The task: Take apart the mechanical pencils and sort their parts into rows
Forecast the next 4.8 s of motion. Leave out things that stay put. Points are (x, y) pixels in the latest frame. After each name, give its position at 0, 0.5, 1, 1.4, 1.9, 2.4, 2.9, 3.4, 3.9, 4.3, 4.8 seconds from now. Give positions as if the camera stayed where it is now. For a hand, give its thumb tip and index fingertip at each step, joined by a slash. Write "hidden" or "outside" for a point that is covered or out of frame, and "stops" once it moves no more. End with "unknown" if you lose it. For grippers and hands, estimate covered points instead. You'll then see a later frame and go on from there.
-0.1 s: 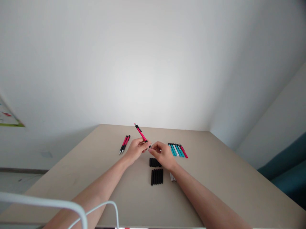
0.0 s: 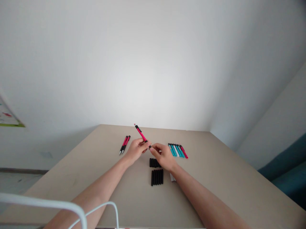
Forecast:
pink pencil barrel: (141, 133) (135, 131) stops
silver pencil tip: (152, 147) (150, 148) (164, 136) (166, 136) (157, 141) (153, 148) hidden hidden hidden hidden hidden
short black rubber grip: (148, 145) (144, 140) stops
left hand: (151, 143)/(150, 146) (147, 138)/(146, 142) stops
right hand: (151, 149)/(150, 153) (151, 148)/(151, 151) (165, 138)/(163, 137) (168, 137)/(166, 136) (159, 140)/(155, 141) (155, 147)/(152, 149) (162, 149)/(153, 150) (162, 148)/(153, 147) (162, 148)/(154, 147) (162, 148)/(155, 147) (161, 144)/(154, 140)

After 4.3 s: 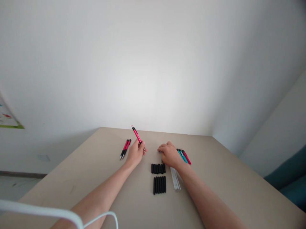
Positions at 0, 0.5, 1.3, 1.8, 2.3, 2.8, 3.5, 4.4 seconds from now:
pink pencil barrel: (136, 134) (139, 134) (163, 144) (163, 144) (168, 142) (172, 142) (171, 142) (170, 143)
short black rubber grip: (142, 145) (143, 145) (155, 151) (154, 154) (152, 157) (148, 164) (150, 168) (152, 168)
long black inner tube: hidden hidden hidden (156, 151) (158, 151) (163, 148) (162, 149) (162, 151)
left hand: (145, 142)/(144, 145) (147, 143)/(146, 146) (157, 152)/(154, 161) (156, 152)/(155, 162) (155, 153)/(155, 162) (153, 162)/(151, 163) (151, 177)/(151, 166) (154, 175)/(155, 165)
right hand: (164, 153)/(157, 152) (164, 149)/(156, 145) (159, 145)/(159, 150) (159, 145)/(157, 149) (165, 141)/(162, 145) (169, 140)/(167, 144) (168, 141)/(166, 145) (167, 142)/(165, 146)

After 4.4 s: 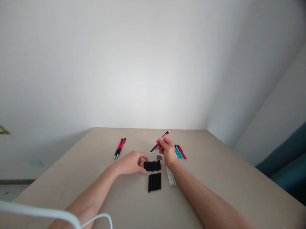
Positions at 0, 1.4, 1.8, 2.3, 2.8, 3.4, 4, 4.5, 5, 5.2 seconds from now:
pink pencil barrel: (163, 139) (155, 142) (156, 140) (156, 142) (156, 142) (155, 143) (147, 136) (141, 137) stops
long black inner tube: (154, 148) (149, 153) (150, 152) (148, 152) (147, 155) (147, 159) (147, 151) (147, 152) (148, 153) (148, 154)
left hand: (147, 174)/(148, 163) (150, 156)/(146, 164) (153, 153)/(151, 157) (152, 153)/(149, 157) (151, 153)/(150, 160) (151, 153)/(151, 162) (149, 146)/(152, 147) (147, 146)/(148, 144) (148, 147)/(148, 147) (148, 147)/(148, 148)
right hand: (159, 138)/(158, 143) (150, 146)/(152, 150) (152, 144)/(153, 149) (151, 145)/(150, 148) (152, 145)/(149, 148) (152, 145)/(150, 150) (147, 149)/(147, 154) (145, 154)/(150, 156) (144, 157)/(152, 156) (146, 151)/(149, 159)

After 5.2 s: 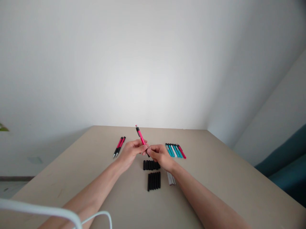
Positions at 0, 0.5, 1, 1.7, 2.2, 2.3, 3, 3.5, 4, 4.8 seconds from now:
pink pencil barrel: (141, 137) (142, 136) (141, 134) (131, 129) (127, 127) (135, 131) (144, 140) (146, 141) (145, 140) (141, 138)
long black inner tube: (148, 153) (148, 154) (147, 153) (147, 154) (147, 154) (148, 154) (152, 145) (153, 145) (157, 146) (161, 150)
thin white lead tube: hidden hidden (145, 147) (140, 144) (136, 143) (139, 148) (143, 159) (144, 160) (144, 160) (142, 154)
small metal spring: hidden hidden hidden hidden hidden hidden hidden (148, 149) (149, 147) (156, 152)
left hand: (147, 146)/(148, 147) (147, 146)/(148, 146) (146, 142)/(147, 144) (140, 135)/(138, 140) (136, 133)/(135, 138) (141, 136)/(140, 141) (149, 146)/(146, 153) (150, 147)/(148, 153) (150, 147)/(147, 153) (147, 143)/(146, 147)
right hand: (146, 150)/(148, 158) (145, 154)/(150, 157) (144, 156)/(151, 157) (146, 155)/(145, 159) (146, 155)/(145, 160) (146, 152)/(146, 158) (151, 144)/(150, 145) (152, 141)/(152, 145) (151, 145)/(150, 147) (161, 150)/(154, 152)

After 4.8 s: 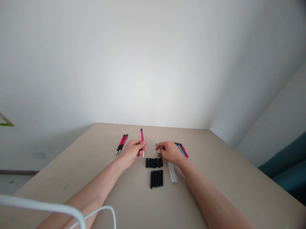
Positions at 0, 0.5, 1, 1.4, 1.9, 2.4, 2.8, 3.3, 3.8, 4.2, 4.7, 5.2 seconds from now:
long black inner tube: (162, 148) (163, 149) (162, 150) (160, 153) (155, 158) (148, 161) (145, 176) (145, 180) (148, 179) stops
right hand: (162, 149)/(156, 151) (163, 151)/(157, 154) (163, 152)/(157, 155) (161, 143)/(155, 145) (151, 146)/(145, 149) (146, 164)/(146, 159) (145, 178)/(141, 179) (145, 180)/(142, 184) (155, 173)/(143, 182) (151, 172)/(145, 183) (152, 169)/(144, 180) (152, 156)/(147, 158)

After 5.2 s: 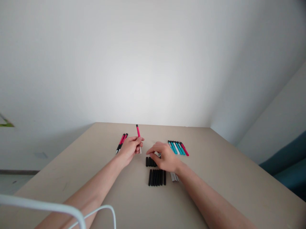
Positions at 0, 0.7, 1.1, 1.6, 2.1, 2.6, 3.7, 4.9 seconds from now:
pink pencil barrel: (139, 132) (155, 137) (164, 132) (148, 140) (148, 143) stops
thin white lead tube: (141, 149) (146, 158) (147, 152) (145, 146) (143, 145) (141, 143) stops
small white plastic piece: hidden hidden (161, 163) (161, 163) (161, 163) (166, 157) (165, 160) (163, 148)
left hand: (144, 137)/(145, 139) (154, 148)/(157, 153) (153, 148)/(154, 154) (150, 140)/(151, 144) (148, 137)/(147, 142) stops
right hand: (152, 155)/(147, 156) (155, 137)/(153, 143) (164, 132)/(162, 134) (150, 144)/(152, 149) (169, 152)/(169, 155) (169, 159)/(167, 162) (168, 165)/(166, 166) (166, 149)/(164, 151)

